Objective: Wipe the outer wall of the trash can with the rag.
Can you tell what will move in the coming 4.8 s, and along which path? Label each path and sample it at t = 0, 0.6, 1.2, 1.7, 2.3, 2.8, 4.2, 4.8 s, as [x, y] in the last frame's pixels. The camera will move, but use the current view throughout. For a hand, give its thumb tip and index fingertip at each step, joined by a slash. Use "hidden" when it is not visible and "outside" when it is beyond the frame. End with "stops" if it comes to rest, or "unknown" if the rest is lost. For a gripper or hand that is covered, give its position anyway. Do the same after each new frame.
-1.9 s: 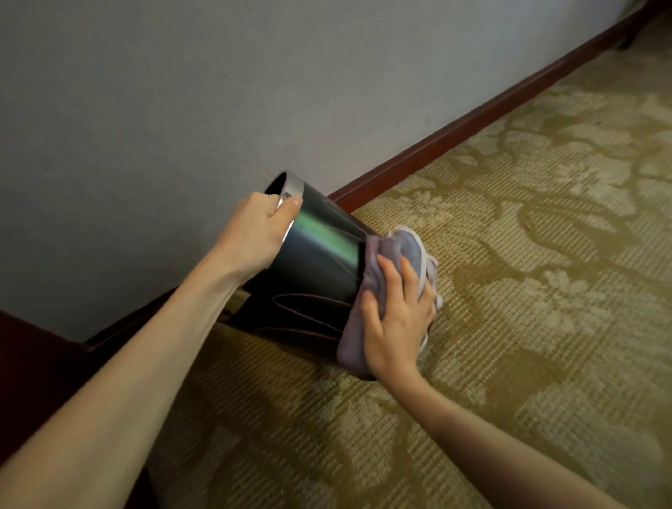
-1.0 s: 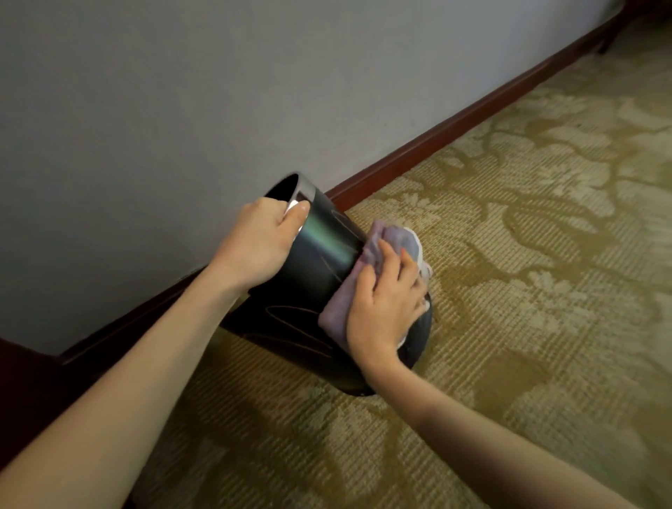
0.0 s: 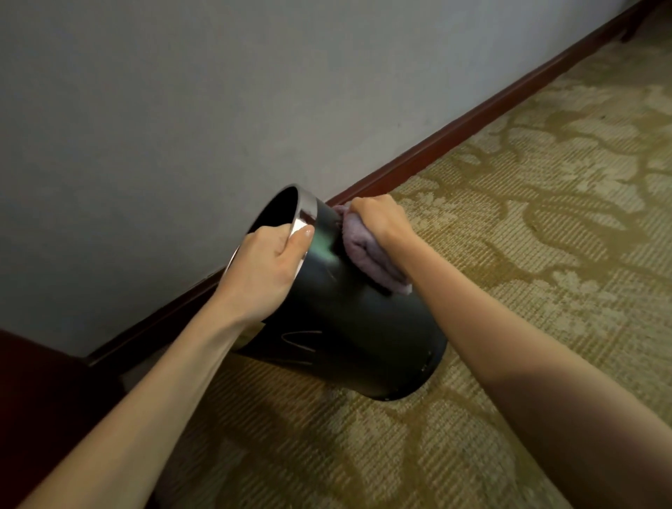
black trash can with silver rim: [334, 304] [324, 298] [323, 295] [322, 303] [322, 302] [318, 287] [315, 298] [327, 293]
purple rag with white trim: [368, 252] [334, 266] [329, 274] [336, 237] [335, 248] [333, 276] [383, 274] [399, 315]
left hand: [310, 222]/[288, 264] [289, 210]/[277, 251] [289, 203]/[290, 236] [290, 231]/[296, 270] [284, 215]/[276, 253] [264, 204]/[260, 235] [248, 214]/[248, 252] [274, 208]/[267, 244]
right hand: [347, 203]/[340, 216] [309, 264]/[327, 224] [292, 282]/[316, 235] [303, 192]/[305, 202] [328, 206]/[319, 196] [300, 289]/[312, 246] [381, 267]/[373, 241] [364, 337]/[384, 295]

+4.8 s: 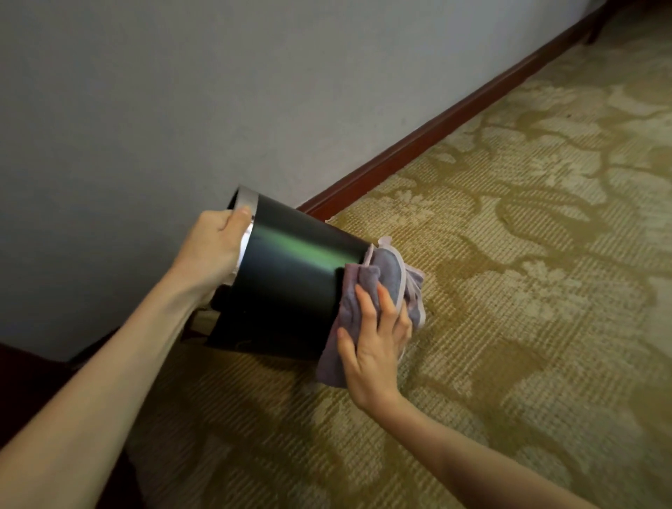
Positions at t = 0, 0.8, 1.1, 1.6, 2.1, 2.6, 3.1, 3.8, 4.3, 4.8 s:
black trash can with silver rim: [302, 285] [314, 290] [309, 292] [308, 284] [295, 291] [313, 286] [364, 288] [404, 304] [384, 300] [344, 308]
purple rag with white trim: [372, 304] [384, 269] [341, 253] [309, 252] [366, 274] [415, 289] [493, 288] [497, 312] [486, 315] [479, 322]
left hand: [247, 205]/[242, 241] [284, 209]/[284, 247] [268, 212]/[258, 251] [249, 209]/[247, 248] [236, 209]/[235, 247] [280, 197]/[282, 233] [418, 239]/[412, 258] [382, 323]/[382, 307] [344, 321]/[334, 323] [403, 303]/[376, 322]
right hand: [339, 327]/[357, 286] [370, 232]/[351, 226] [330, 212]/[316, 201] [284, 255]/[284, 217] [360, 278]/[352, 249] [419, 270]/[407, 246] [511, 270]/[505, 250] [506, 292]/[501, 274] [504, 300]/[493, 279] [496, 301]/[483, 281]

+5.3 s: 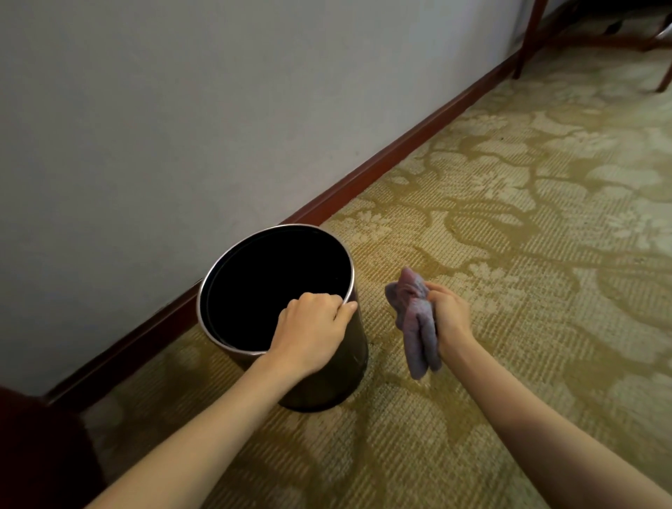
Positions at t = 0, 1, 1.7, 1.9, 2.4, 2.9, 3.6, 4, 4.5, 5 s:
black trash can with silver rim: [292, 319] [266, 314] [234, 314] [238, 309] [249, 314] [247, 315] [252, 308] stops
purple rag with white trim: [415, 320] [383, 296] [306, 305] [310, 310] [323, 294] [326, 297] [331, 318] [322, 299] [322, 287] [289, 303]
left hand: [359, 296]/[336, 327] [225, 248]/[220, 278] [171, 245]/[171, 273] [180, 240]/[169, 269] [196, 247]/[194, 285] [197, 245]/[186, 283] [228, 230]/[207, 264] [220, 240]/[207, 277] [228, 246]/[224, 290] [233, 236]/[228, 277]
right hand: [425, 300]/[416, 285] [391, 274]/[375, 258] [283, 315]/[291, 284] [289, 318]/[298, 289] [308, 273]/[306, 258] [317, 268]/[311, 256] [312, 315]/[327, 288] [308, 268]/[308, 257] [315, 247]/[295, 258] [268, 307]/[279, 270]

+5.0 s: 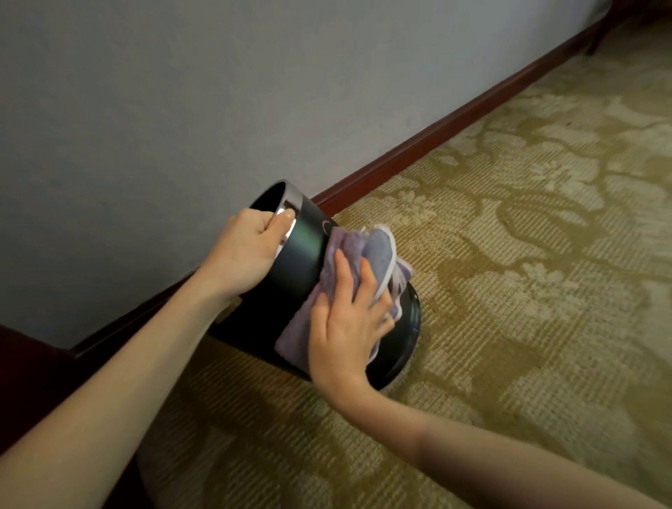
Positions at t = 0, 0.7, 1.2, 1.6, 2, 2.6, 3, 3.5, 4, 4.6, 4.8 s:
black trash can with silver rim: [310, 292] [307, 301] [305, 309] [306, 300] [307, 297] [292, 301] [288, 294] [300, 295] [303, 302] [301, 291] [313, 293]
purple rag with white trim: [346, 292] [334, 264] [336, 249] [309, 254] [302, 251] [299, 250] [324, 285] [352, 275] [375, 276] [386, 300] [396, 311]
left hand: [290, 207]/[284, 256] [279, 221]/[268, 255] [274, 241]/[286, 275] [270, 215]/[262, 256] [265, 209]/[271, 246] [223, 220]/[223, 264] [233, 209]/[231, 247] [253, 216]/[250, 251] [256, 230]/[259, 265] [266, 196]/[260, 229] [292, 193]/[269, 221]
right hand: [325, 294]/[336, 251] [326, 230]/[321, 211] [315, 204]/[314, 215] [290, 240]/[296, 206] [282, 234]/[285, 202] [293, 205]/[281, 206] [303, 312]/[306, 263] [347, 267]/[339, 239] [368, 243]/[346, 237] [374, 310]/[381, 275] [388, 313]/[396, 279]

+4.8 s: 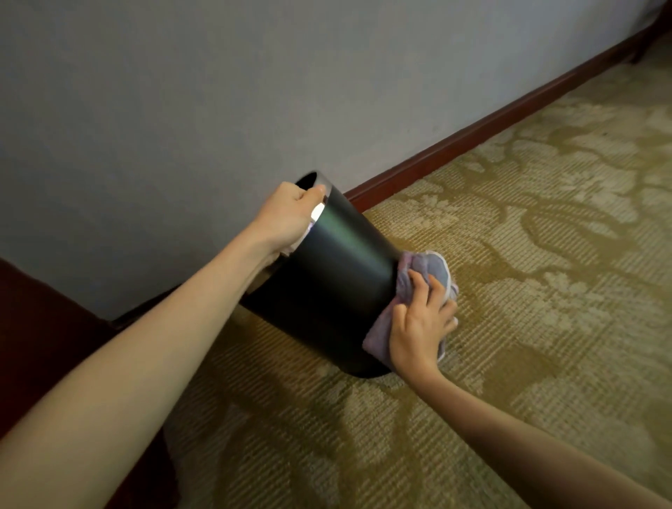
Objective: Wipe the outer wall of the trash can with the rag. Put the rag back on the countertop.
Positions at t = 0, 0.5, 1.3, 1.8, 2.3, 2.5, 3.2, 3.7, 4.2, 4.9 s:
black trash can with silver rim: [334, 281] [338, 279] [352, 276] [384, 287] [400, 297] [403, 285] [403, 285] [403, 285] [403, 285] hidden
purple rag with white trim: [412, 304] [374, 259] [417, 296] [454, 352] [533, 320] [537, 271] outside hidden hidden hidden
left hand: [321, 185]/[299, 209] [340, 184]/[343, 209] [392, 192]/[376, 225] [471, 234]/[452, 264] [497, 256]/[468, 245] [551, 268]/[519, 234] unknown
right hand: [403, 305]/[413, 275] [368, 251]/[382, 215] [400, 307]/[414, 271] [456, 337]/[467, 309] [540, 291]/[547, 265] [551, 233]/[557, 209] outside unknown

